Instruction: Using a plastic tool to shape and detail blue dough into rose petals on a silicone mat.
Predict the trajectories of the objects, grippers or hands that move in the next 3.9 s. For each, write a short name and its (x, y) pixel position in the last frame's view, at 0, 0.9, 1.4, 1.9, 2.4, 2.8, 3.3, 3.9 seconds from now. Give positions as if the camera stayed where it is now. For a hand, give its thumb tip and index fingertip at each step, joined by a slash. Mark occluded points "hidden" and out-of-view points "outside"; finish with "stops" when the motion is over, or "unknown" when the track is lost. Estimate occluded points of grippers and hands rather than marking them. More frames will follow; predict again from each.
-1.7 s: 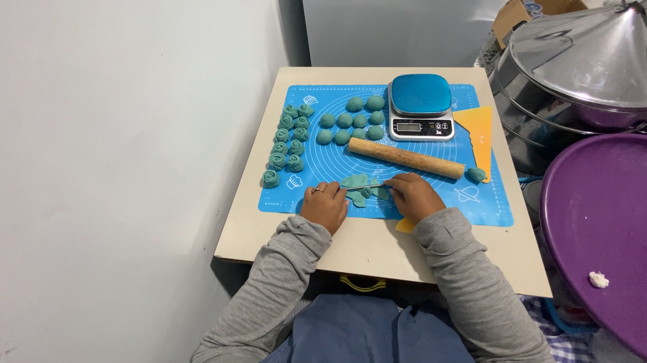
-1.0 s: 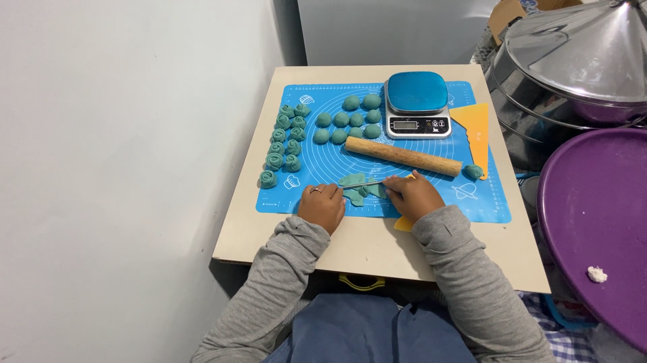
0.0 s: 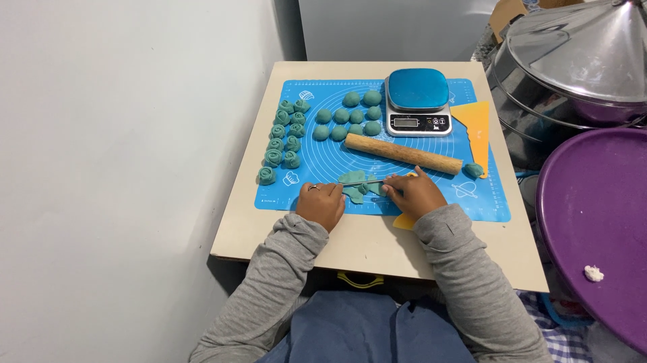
thin grey rolling stick: (360, 184) (358, 181) (360, 179) (357, 209) (363, 198) (361, 180) stops
left hand: (343, 196)/(341, 185) (343, 197)/(343, 185) (344, 197)/(344, 184) (346, 231)/(343, 215) (347, 230)/(343, 212) (346, 213)/(343, 192) (345, 209)/(342, 188) (341, 204)/(340, 185)
right hand: (383, 187)/(382, 181) (385, 189)/(383, 178) (387, 189)/(383, 176) (382, 229)/(379, 206) (386, 221)/(384, 199) (385, 203)/(384, 180) (384, 202)/(383, 179) (387, 191)/(384, 179)

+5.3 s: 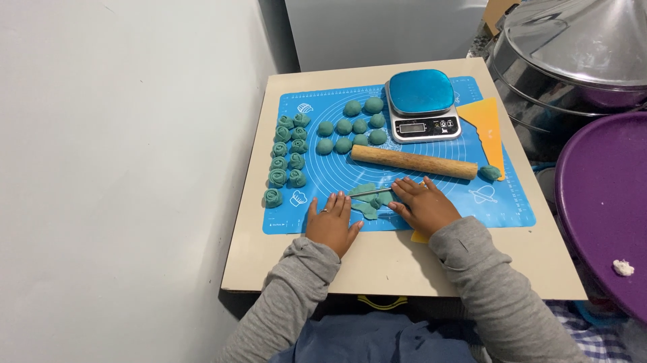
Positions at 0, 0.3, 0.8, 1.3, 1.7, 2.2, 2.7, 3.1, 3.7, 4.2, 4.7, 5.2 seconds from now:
thin grey rolling stick: (370, 193) (369, 192) (368, 188) (367, 189) (379, 199) stops
left hand: (361, 220)/(348, 198) (359, 213)/(348, 196) (367, 214)/(346, 192) (356, 199)/(346, 185) (369, 210)/(365, 191) (381, 204)/(375, 188) (380, 208)/(379, 185) (380, 206)/(379, 185) (380, 209)/(378, 185) (380, 206)/(373, 187) stops
right hand: (388, 202)/(391, 186) (386, 198)/(388, 180) (382, 194)/(386, 177) (400, 186)/(396, 186) (409, 211)/(402, 205) (400, 227)/(395, 221) (406, 228)/(403, 225) (412, 227)/(406, 224) (419, 229)/(412, 220) (416, 230)/(409, 224) (421, 230)/(414, 217) (415, 230)/(408, 216)

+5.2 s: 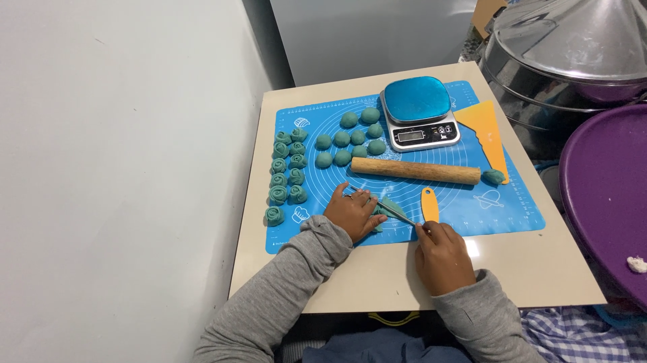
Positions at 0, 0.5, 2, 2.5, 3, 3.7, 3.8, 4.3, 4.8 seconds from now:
thin grey rolling stick: (386, 209) (385, 208) (386, 204) (385, 205) (389, 201) (392, 204) (389, 206) (377, 213) (375, 218)
left hand: (387, 216)/(376, 199) (385, 216)/(376, 200) (387, 215)/(379, 198) (387, 211)/(379, 199) (388, 211)/(384, 193) (366, 199)/(377, 189) (363, 199)/(372, 192) (354, 196)/(356, 201) (359, 203)/(358, 205)
right hand: (424, 240)/(416, 226) (416, 240)/(409, 225) (404, 240)/(409, 220) (404, 239)/(407, 223) (404, 235)/(413, 216) (418, 231)/(419, 220) (422, 231)/(422, 220) (408, 231)/(404, 219) (409, 241)/(398, 232)

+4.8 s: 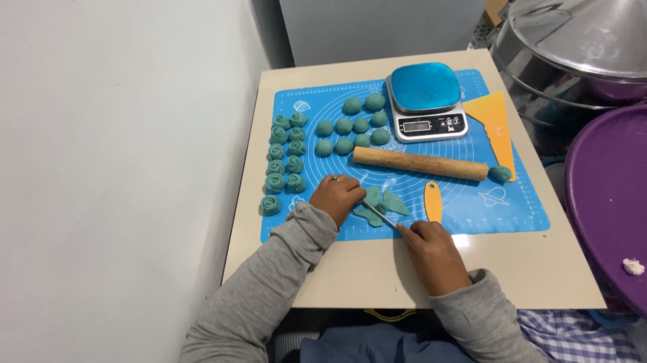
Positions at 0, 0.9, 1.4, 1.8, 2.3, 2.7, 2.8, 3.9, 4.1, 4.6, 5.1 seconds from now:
thin grey rolling stick: (376, 212) (372, 219) (375, 216) (374, 216) (372, 220) (378, 216) (378, 217) (371, 224) (371, 224) (371, 223) (381, 214)
left hand: (359, 194)/(358, 197) (364, 232)/(358, 208) (372, 232)/(365, 203) (373, 239)/(364, 203) (373, 234)/(361, 208) (378, 240)/(368, 199) (377, 239)/(367, 200) (375, 241)/(351, 220) (374, 241)/(354, 218) (373, 233)/(349, 224) (375, 237)/(370, 203)
right hand: (410, 237)/(400, 226) (407, 248)/(395, 227) (413, 245)/(401, 221) (411, 246)/(398, 223) (409, 247)/(394, 229) (415, 241)/(402, 222) (415, 243)/(402, 222) (408, 250)/(394, 235) (407, 251)/(394, 236) (407, 247)/(398, 231) (414, 240)/(405, 223)

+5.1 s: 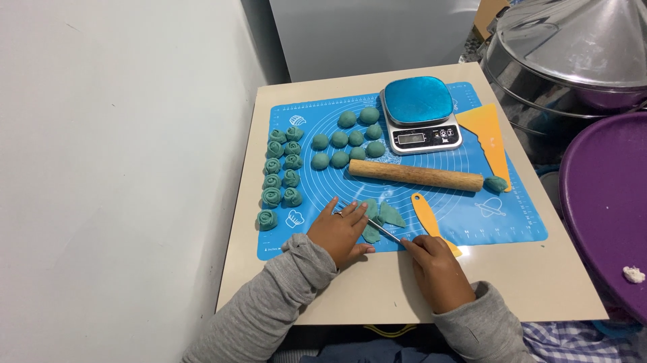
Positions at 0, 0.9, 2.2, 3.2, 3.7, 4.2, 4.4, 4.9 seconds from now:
thin grey rolling stick: (378, 228) (373, 230) (370, 236) stops
left hand: (372, 251)/(366, 216) (370, 248)/(362, 222) (370, 255)/(355, 222) (370, 255)/(354, 224) (369, 254)/(354, 225) (369, 251)/(350, 230) (369, 251)/(355, 225) (367, 248)/(351, 229)
right hand: (411, 253)/(402, 236) (410, 259)/(399, 238) (406, 262)/(395, 247) stops

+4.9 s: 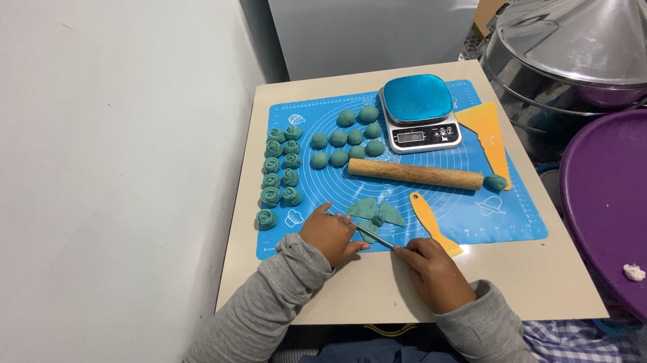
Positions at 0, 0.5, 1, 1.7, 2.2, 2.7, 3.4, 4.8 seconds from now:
left hand: (366, 248)/(351, 228) (367, 248)/(356, 221) (368, 249)/(359, 216) (367, 249)/(355, 223) (366, 249)/(355, 220) (364, 247)/(334, 247) (366, 247)/(339, 244) (344, 235)/(343, 228)

